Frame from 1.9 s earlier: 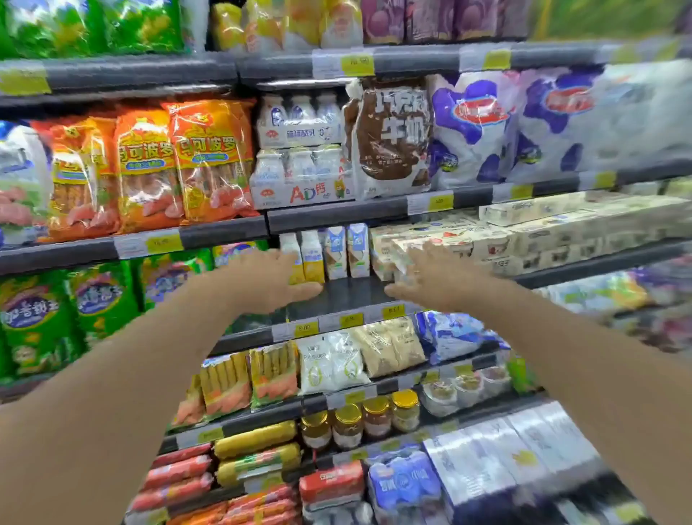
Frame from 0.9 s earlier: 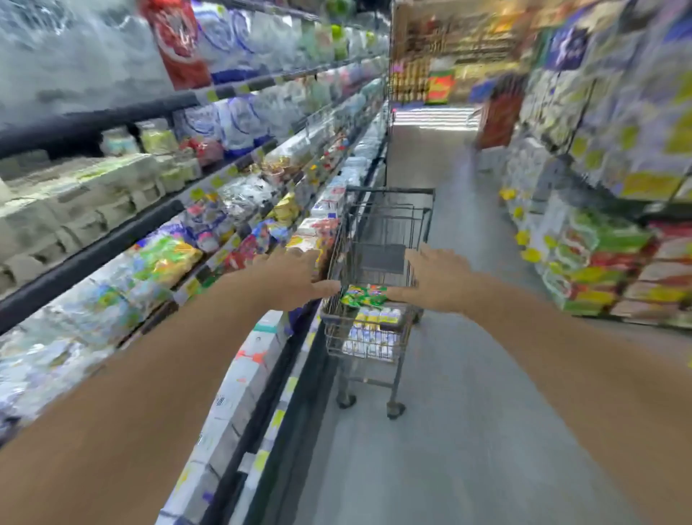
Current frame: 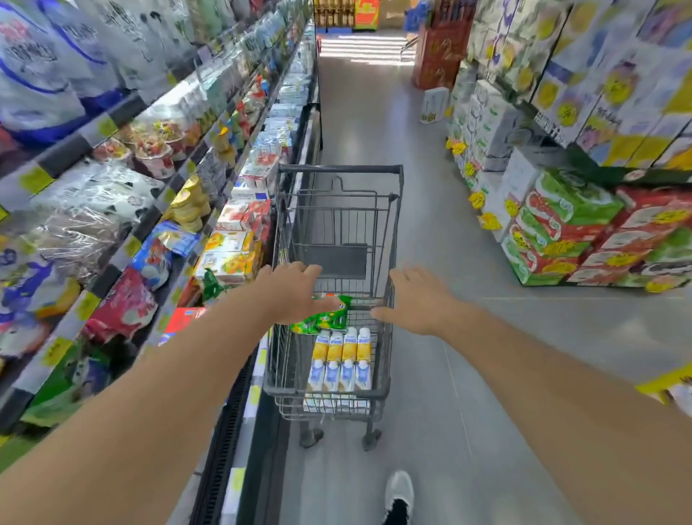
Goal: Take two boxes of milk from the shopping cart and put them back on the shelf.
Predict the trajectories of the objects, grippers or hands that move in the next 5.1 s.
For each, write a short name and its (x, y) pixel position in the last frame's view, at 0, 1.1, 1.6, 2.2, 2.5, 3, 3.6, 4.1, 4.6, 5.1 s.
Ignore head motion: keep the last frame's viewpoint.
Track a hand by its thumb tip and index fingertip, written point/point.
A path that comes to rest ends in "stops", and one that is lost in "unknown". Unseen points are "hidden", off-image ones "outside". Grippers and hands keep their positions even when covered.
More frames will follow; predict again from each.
blue and white milk carton: (315, 381) (315, 381) (315, 389) (314, 364) (301, 282) (173, 218) hidden hidden hidden hidden
blue and white milk carton: (363, 382) (363, 382) (362, 388) (358, 361) (349, 272) (246, 189) hidden hidden hidden hidden
left hand: (341, 301)/(318, 263) (326, 362)/(315, 357) (323, 377)/(311, 379) (326, 357)/(313, 354) (315, 274)/(302, 272) (185, 207)/(165, 204) unknown
right hand: (371, 310)/(392, 267) (349, 354)/(355, 356) (355, 374)/(363, 375) (346, 352)/(361, 348) (334, 272)/(346, 261) (223, 189)/(220, 166) unknown

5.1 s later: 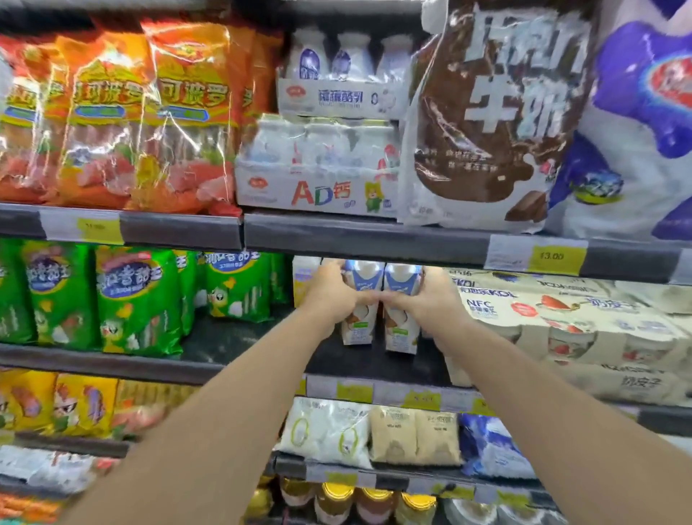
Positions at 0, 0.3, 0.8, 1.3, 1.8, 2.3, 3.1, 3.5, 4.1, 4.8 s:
blue and white milk carton: (361, 303) (367, 299) (369, 297) (369, 296) stops
blue and white milk carton: (401, 308) (406, 304) (408, 302) (407, 297) (405, 289) stops
left hand: (387, 294)/(363, 276) (391, 298)/(369, 280) (374, 311)/(364, 292) (374, 309)/(362, 290) (353, 343)/(330, 318) (627, 474)/(548, 395) unknown
right hand: (367, 294)/(390, 287) (388, 293)/(411, 283) (388, 308)/(415, 292) (392, 303)/(419, 287) (377, 310)/(419, 288) outside unknown

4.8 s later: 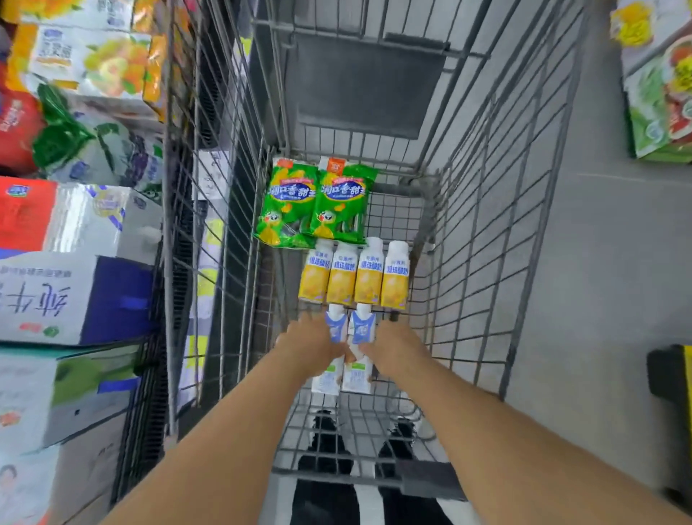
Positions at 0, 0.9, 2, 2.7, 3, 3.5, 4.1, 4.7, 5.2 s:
left hand: (350, 344)/(326, 320) (345, 349)/(338, 338) unknown
right hand: (361, 344)/(372, 345) (347, 345)/(362, 325) unknown

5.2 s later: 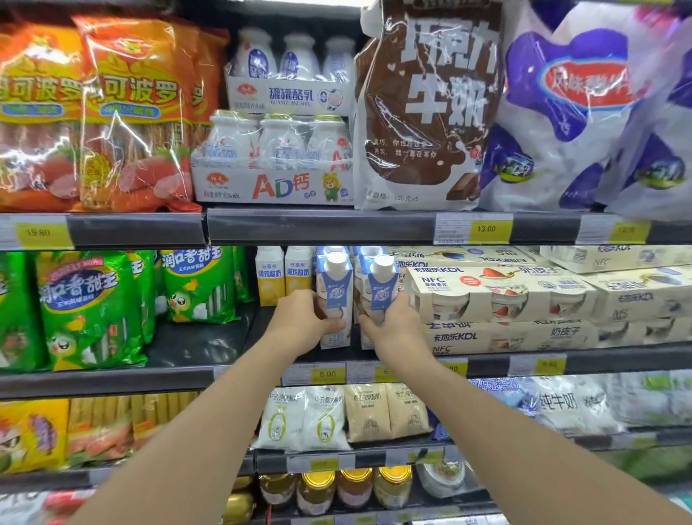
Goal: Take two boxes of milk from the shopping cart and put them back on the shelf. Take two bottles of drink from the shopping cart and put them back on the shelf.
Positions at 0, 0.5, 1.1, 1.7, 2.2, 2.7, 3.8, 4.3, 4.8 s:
left hand: (345, 322)/(333, 310) (344, 337)/(315, 316) (619, 434)/(569, 391) outside outside outside outside outside outside
right hand: (362, 314)/(384, 303) (358, 329)/(390, 310) outside unknown

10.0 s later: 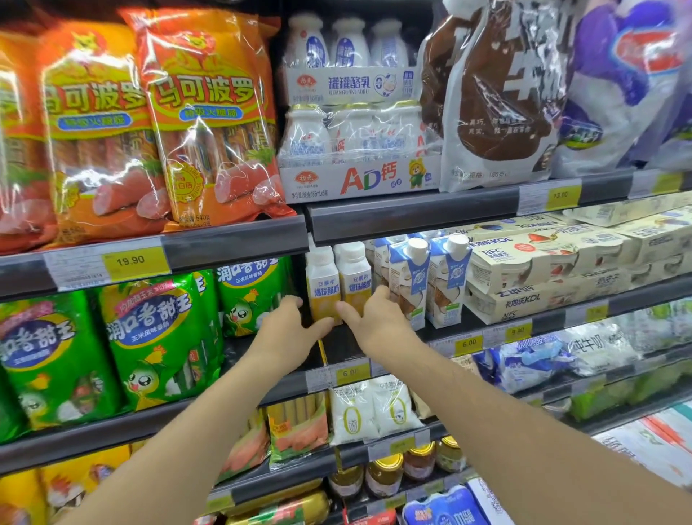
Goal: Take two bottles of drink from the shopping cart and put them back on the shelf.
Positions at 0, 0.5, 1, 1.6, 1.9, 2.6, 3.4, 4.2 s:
left hand: (331, 319)/(299, 300) (556, 393)/(517, 375) outside outside outside outside outside outside
right hand: (342, 301)/(373, 293) (597, 370)/(586, 340) outside outside outside outside outside outside

